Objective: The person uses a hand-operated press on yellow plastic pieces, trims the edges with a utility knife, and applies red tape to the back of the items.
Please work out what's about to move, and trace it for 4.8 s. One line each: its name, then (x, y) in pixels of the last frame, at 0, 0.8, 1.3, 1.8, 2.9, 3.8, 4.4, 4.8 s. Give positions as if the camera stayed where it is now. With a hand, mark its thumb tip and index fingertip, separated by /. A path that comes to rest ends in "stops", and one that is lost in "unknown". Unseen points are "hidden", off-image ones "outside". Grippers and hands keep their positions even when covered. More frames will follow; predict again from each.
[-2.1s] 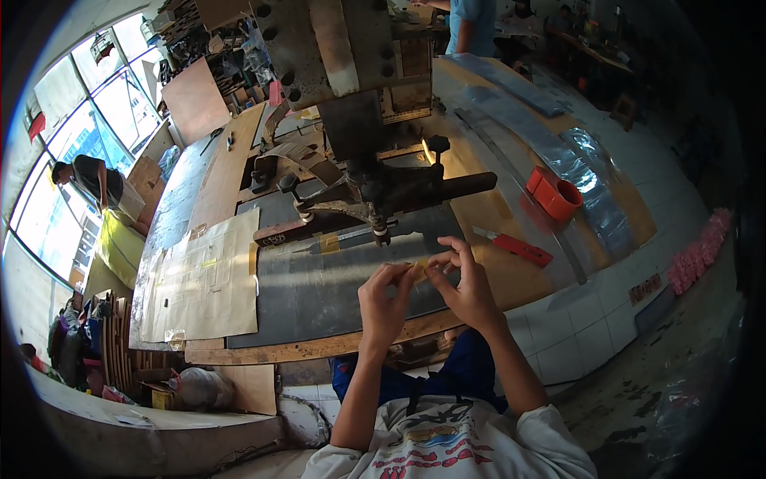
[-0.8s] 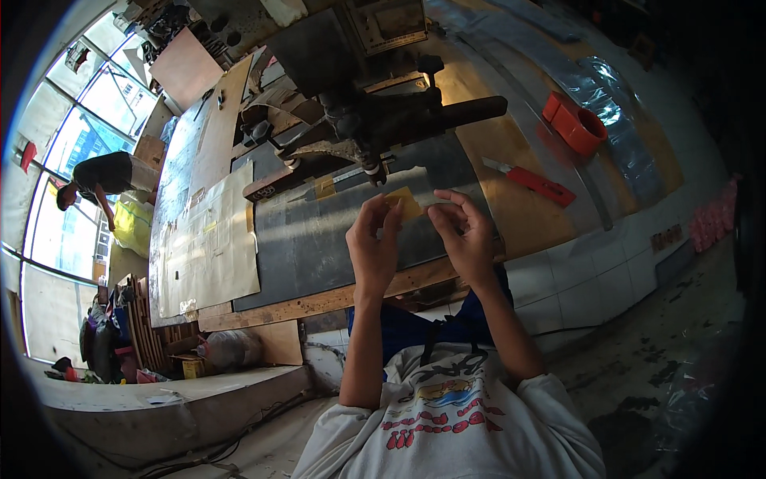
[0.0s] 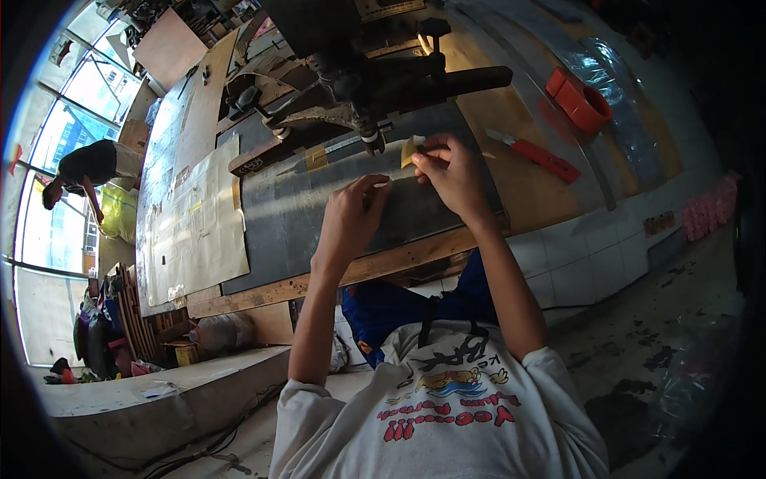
yellow tape piece: (408, 152) (397, 154) (382, 142) (382, 139) (383, 137) (384, 136) (383, 138) (388, 144)
left hand: (387, 184)/(384, 171) (390, 151)/(392, 152) (373, 145)/(377, 146) (359, 145)/(368, 147) (368, 153)/(361, 154) (371, 152)/(362, 157) (372, 151)/(365, 153) (372, 165)/(367, 153)
right hand: (415, 151)/(424, 144) (406, 153)/(413, 148) (392, 137)/(397, 132) (392, 132)/(394, 127) (389, 127)/(399, 115) (389, 126)/(401, 117) (385, 127)/(394, 127) (390, 133)/(402, 125)

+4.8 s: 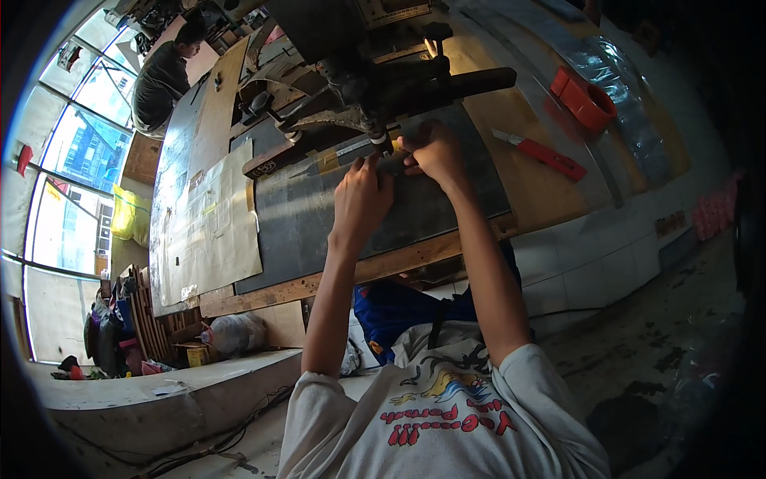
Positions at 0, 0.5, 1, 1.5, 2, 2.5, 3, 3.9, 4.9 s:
yellow tape piece: (397, 147) (427, 219) (418, 246) (386, 280) (377, 274) (378, 265) (376, 261) (343, 246) (451, 230)
small gray metal piece: hidden hidden (417, 237) (398, 279) (393, 288) (384, 279) (397, 242) hidden hidden
left hand: (382, 168)/(378, 155) (408, 221)/(428, 219) (405, 245)/(403, 235) (400, 288)/(390, 288) (393, 293)/(390, 298) (391, 292)/(385, 289) (380, 284)/(377, 282) (351, 264)/(352, 255) (441, 254)/(461, 244)
right hand: (399, 136)/(411, 128) (444, 223)/(461, 210) (440, 253)/(445, 229) (427, 247)/(427, 225) (400, 297)/(397, 269) (399, 289)/(387, 269) (394, 265)/(391, 224) (457, 228)/(452, 218) (545, 285)/(541, 284)

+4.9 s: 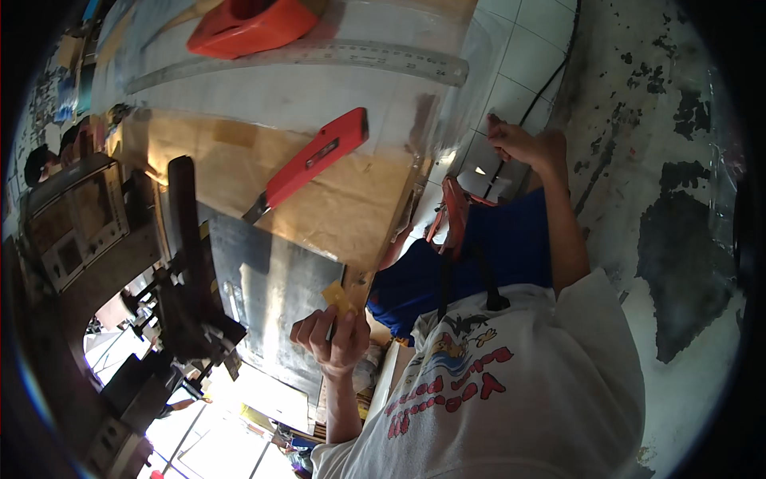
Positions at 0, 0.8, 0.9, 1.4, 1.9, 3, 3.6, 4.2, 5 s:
yellow tape piece: (336, 297) (259, 318) hidden hidden hidden hidden (297, 389) (297, 418) (302, 443)
left hand: (354, 310)/(350, 311) (336, 307)/(313, 306) (328, 284)/(303, 283) (322, 169)/(299, 157) (323, 160)/(296, 150) (345, 305)/(325, 316) (310, 385)/(307, 406) (312, 413)/(315, 427) (312, 451)/(282, 441)
right hand: (487, 142)/(484, 141) (478, 181)/(482, 170) (477, 175)/(482, 163) (478, 132)/(484, 131) (487, 125)/(488, 123) (490, 107)/(490, 102) (343, 330)/(325, 326) (309, 443)/(295, 438) (295, 445)/(281, 439)

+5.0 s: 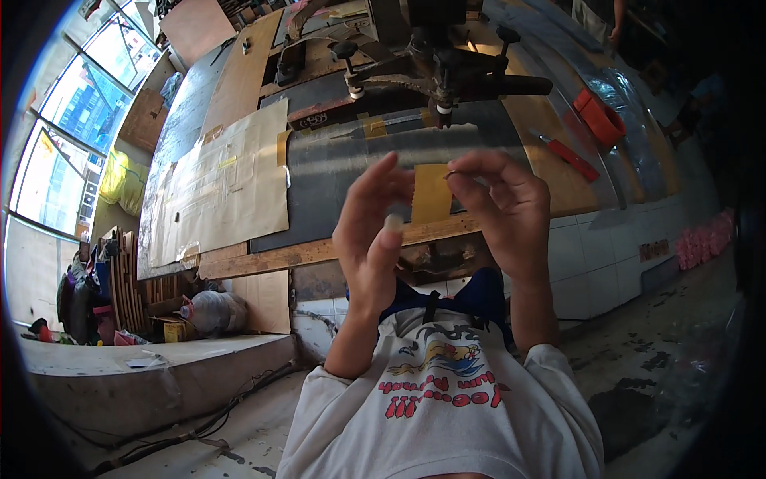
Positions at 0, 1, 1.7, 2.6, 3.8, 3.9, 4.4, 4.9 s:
yellow tape piece: (431, 193) (416, 189) (420, 184) (422, 184) (423, 184) (421, 184) (422, 185) (428, 183)
small gray metal piece: (451, 174) (430, 204) (429, 195) (432, 196) stops
left hand: (394, 219)/(369, 168) (405, 200)/(414, 185) (409, 195)/(419, 184) (413, 194)/(420, 183) (407, 196)/(416, 177) (407, 195)/(415, 177) (409, 196)/(420, 178) (414, 195)/(423, 174)
right hand: (457, 177)/(451, 158) (444, 207)/(440, 187) (440, 199)/(449, 171) (443, 199)/(456, 175) (446, 199)/(467, 182) (445, 202)/(469, 186) (443, 201)/(469, 186) (448, 197)/(465, 186)

